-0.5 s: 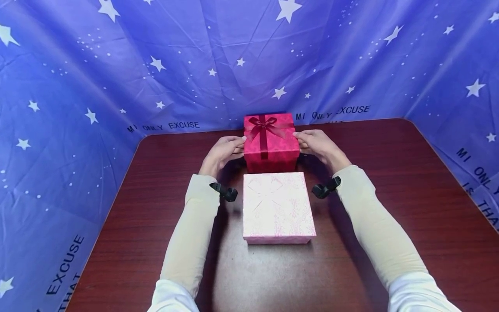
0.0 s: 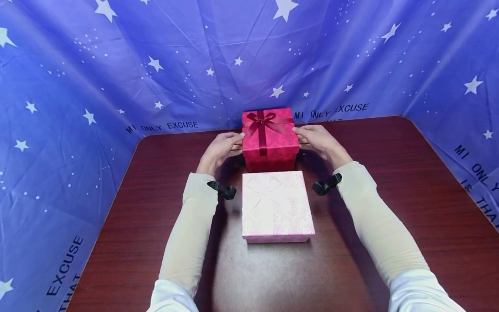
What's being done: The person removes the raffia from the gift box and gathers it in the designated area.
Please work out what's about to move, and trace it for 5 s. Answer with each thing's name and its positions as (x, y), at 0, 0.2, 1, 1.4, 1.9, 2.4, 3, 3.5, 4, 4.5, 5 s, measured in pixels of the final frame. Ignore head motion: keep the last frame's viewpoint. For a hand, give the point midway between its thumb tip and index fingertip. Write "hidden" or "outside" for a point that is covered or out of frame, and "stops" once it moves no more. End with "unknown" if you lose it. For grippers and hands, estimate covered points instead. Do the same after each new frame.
red gift box lid with bow: (270, 131) (270, 129) (270, 109) (270, 115) (268, 124) (259, 122) (235, 121) (209, 130) (198, 141) (200, 150) (201, 153)
left hand: (249, 136) (248, 134) (244, 114) (240, 111) (241, 117) (233, 117) (209, 118) (186, 128) (177, 139) (179, 149) (182, 152)
right hand: (297, 130) (298, 128) (303, 108) (305, 109) (302, 113) (291, 111) (266, 110) (237, 119) (225, 134) (224, 147) (227, 152)

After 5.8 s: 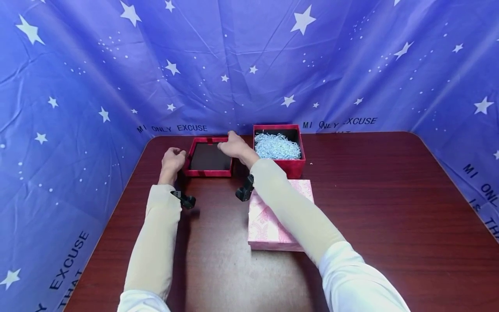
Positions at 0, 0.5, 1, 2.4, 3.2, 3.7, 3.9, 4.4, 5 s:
clump of light blue raffia: (277, 147) (277, 147) (277, 147) (272, 147) (273, 146) (277, 142) (279, 140) (282, 132) (293, 124)
left hand: (184, 150) (202, 132) (239, 130) (257, 142) stops
right hand: (227, 137) (238, 117) (268, 116) (273, 143) (277, 144) (281, 135) (283, 132) (287, 120) (301, 110)

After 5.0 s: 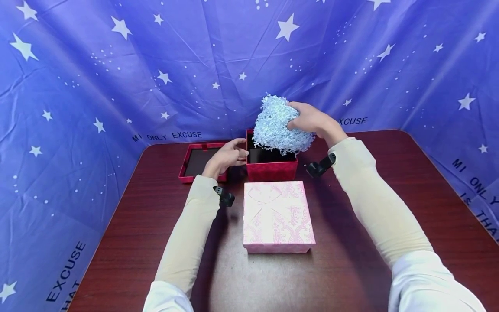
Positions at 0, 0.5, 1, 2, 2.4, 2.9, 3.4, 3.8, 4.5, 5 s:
clump of light blue raffia: (281, 127) (296, 123) (309, 124) (337, 137) (342, 148) (343, 151) stops
left hand: (250, 147) (250, 148) (250, 148) (250, 148) (250, 148) (250, 148) (245, 153) (245, 174) (251, 197) (252, 198)
right hand: (291, 113) (306, 110) (319, 110) (350, 125) (353, 138) (351, 138) (344, 134) (318, 160) (303, 196) (302, 198)

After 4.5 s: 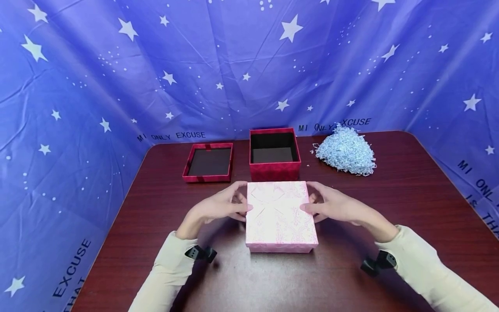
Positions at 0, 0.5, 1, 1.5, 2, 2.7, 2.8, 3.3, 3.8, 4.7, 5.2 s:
pink gift box lid with bow: (280, 213) (280, 214) (281, 212) (281, 208) (281, 189) (280, 174) (279, 169) (281, 158) (283, 162) (274, 164) (261, 165)
left hand: (254, 197) (255, 197) (256, 197) (255, 193) (250, 176) (248, 171) (249, 169) (248, 159) (248, 155) (243, 163) (231, 165)
right hand: (306, 196) (305, 198) (306, 196) (306, 192) (314, 171) (316, 167) (317, 165) (320, 159) (324, 157) (313, 160) (298, 161)

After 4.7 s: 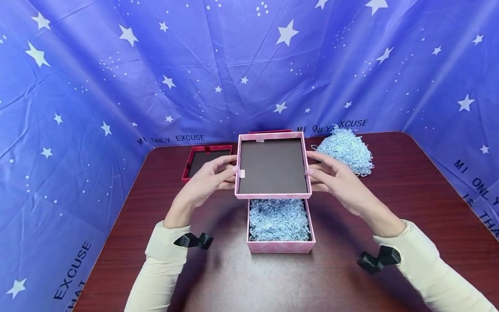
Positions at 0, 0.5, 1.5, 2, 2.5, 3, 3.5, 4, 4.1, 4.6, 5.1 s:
pink gift box lid with bow: (272, 166) (259, 166) (220, 175) (201, 185) (193, 194) (189, 201) (189, 209) stops
left hand: (242, 164) (229, 166) (192, 174) (176, 186) (170, 196) (167, 203) (170, 208) (173, 211) (173, 210) (170, 209) (178, 184)
right hand: (310, 161) (296, 162) (253, 174) (231, 188) (219, 199) (210, 208) (212, 218) (218, 220) (219, 221) (214, 218) (206, 209)

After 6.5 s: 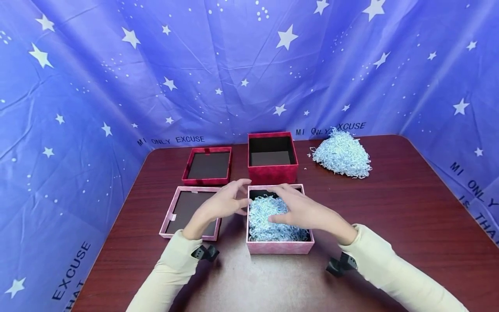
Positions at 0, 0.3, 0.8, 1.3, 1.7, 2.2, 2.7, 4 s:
clump of light blue raffia: (272, 220) (270, 221) (269, 222) (270, 224) (272, 219) (275, 213) (279, 205) (324, 174)
right hand: (270, 204) (267, 210) (265, 220) (268, 220) (270, 212) (274, 200) (277, 189) (327, 156)

